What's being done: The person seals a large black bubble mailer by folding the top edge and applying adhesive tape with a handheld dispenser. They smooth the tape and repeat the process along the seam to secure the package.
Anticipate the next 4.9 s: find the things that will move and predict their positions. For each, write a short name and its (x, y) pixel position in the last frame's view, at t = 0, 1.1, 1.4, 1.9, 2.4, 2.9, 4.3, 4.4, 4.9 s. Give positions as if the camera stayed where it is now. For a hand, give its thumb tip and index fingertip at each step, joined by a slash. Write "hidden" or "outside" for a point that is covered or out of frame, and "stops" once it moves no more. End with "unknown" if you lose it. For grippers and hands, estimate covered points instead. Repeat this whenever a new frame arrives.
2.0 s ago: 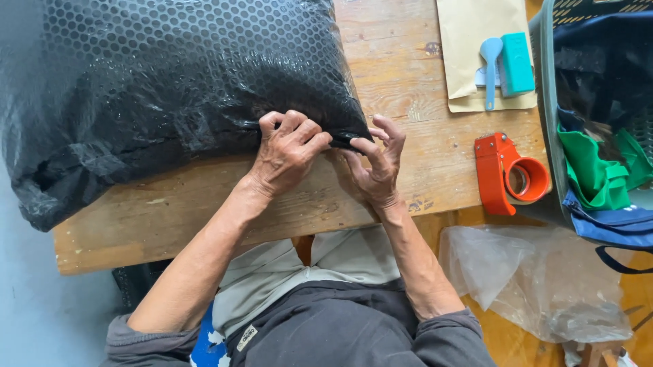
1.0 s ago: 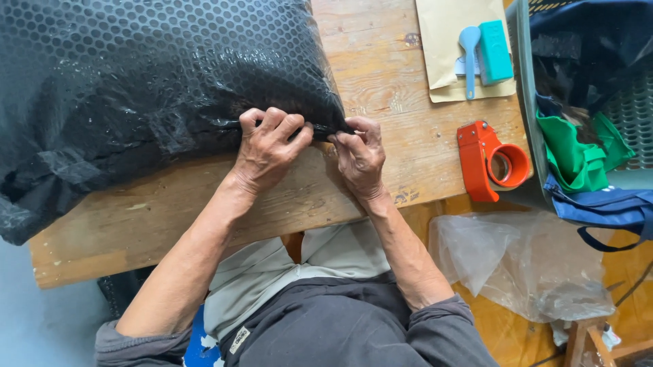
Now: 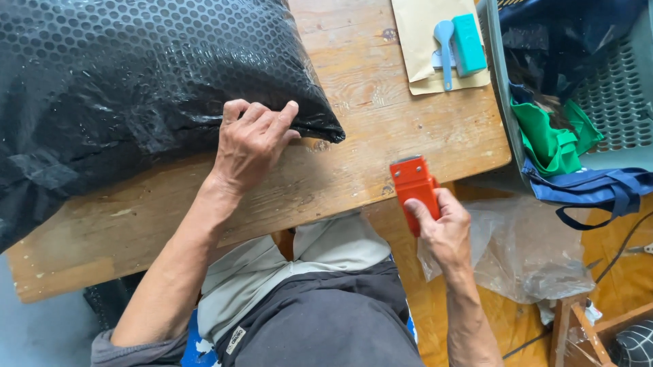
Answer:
large black bubble mailer package: (138, 76) (125, 104) (125, 104) (125, 104) (125, 104) (125, 104) (125, 104) (125, 104) (129, 93)
orange tape dispenser: (415, 192) (314, 246) (309, 247) (312, 254) (317, 251) (347, 229) (457, 151) stops
strip of clear tape: hidden hidden hidden hidden hidden hidden (366, 204) (404, 195) (323, 162)
left hand: (299, 126)/(295, 106) (270, 205)/(288, 200) (284, 210)/(279, 198) (264, 205)/(249, 189) (301, 235)/(287, 220) (392, 332)/(413, 324) (316, 207)/(268, 167) (293, 174)/(278, 154) (298, 130)/(298, 130)
right hand: (406, 201)/(417, 201) (314, 258)/(319, 252) (312, 257)/(320, 253) (311, 282)/(325, 265) (306, 275)/(320, 262) (337, 235)/(338, 226) (384, 198)/(383, 202) (416, 182)/(419, 186) (326, 164)/(332, 162)

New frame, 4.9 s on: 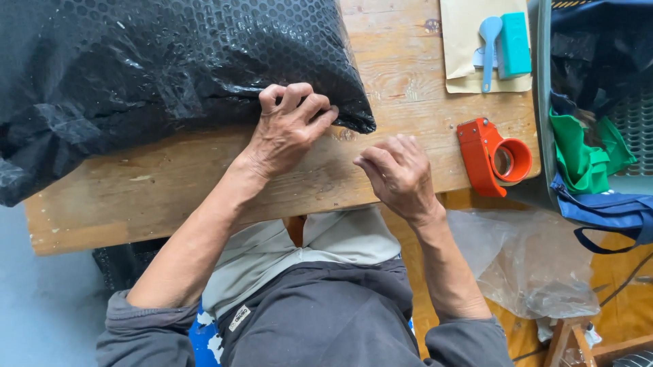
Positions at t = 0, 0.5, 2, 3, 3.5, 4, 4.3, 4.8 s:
large black bubble mailer package: (163, 56) (150, 56) (163, 27) (156, 19) (156, 20) (153, 29) stops
strip of clear tape: (354, 153) (332, 121) (348, 103) (341, 101) (342, 103) (338, 107) (340, 109) (345, 112)
left hand: (331, 115)/(331, 116) (326, 105)/(339, 83) (329, 103)/(337, 54) (338, 79)/(333, 55) (325, 128)/(305, 126) (323, 112)/(307, 123) stops
right hand: (357, 155)/(363, 154) (335, 128)/(342, 128) (344, 106)/(358, 98) (322, 106)/(353, 89) (329, 90)/(346, 91) (327, 97)/(352, 96) (328, 111)/(350, 93) (331, 132)/(346, 84)

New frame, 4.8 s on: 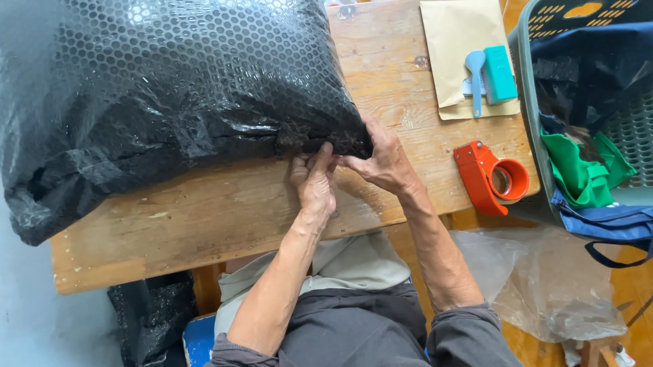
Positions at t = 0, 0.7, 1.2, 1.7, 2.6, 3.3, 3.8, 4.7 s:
large black bubble mailer package: (173, 80) (163, 72) (163, 78) (155, 81) (143, 69) (160, 78) (161, 76) (247, 185)
left hand: (329, 144)/(316, 151) (328, 148)/(314, 150) (325, 151)/(320, 152) (269, 157)/(263, 159) outside (5, 162)/outside (2, 114)/(18, 161) (96, 178)/(19, 140)
right hand: (335, 160)/(347, 116) (352, 126)/(348, 128) (334, 148)/(365, 103) (279, 151)/(314, 103) (247, 166)/(245, 107) (291, 84)/(315, 35) (320, 26)/(309, 54) (418, 122)/(428, 83)

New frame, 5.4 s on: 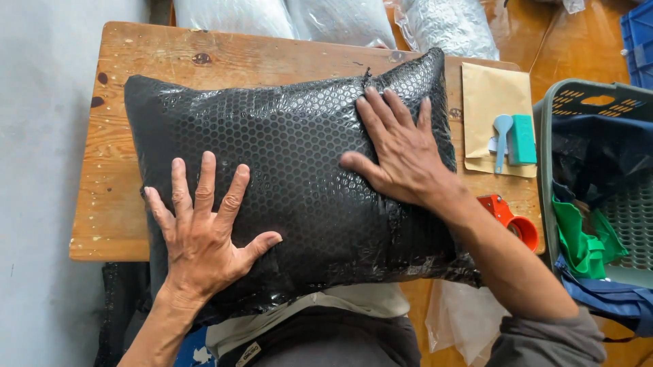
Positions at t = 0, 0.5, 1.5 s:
large black bubble mailer package: (301, 183) (301, 183) (286, 125)
left hand: (281, 237)/(245, 169) (281, 229)/(243, 162) (132, 166)/(138, 132)
right hand: (344, 155)/(358, 96) (354, 93)/(363, 52) (466, 137)/(452, 117)

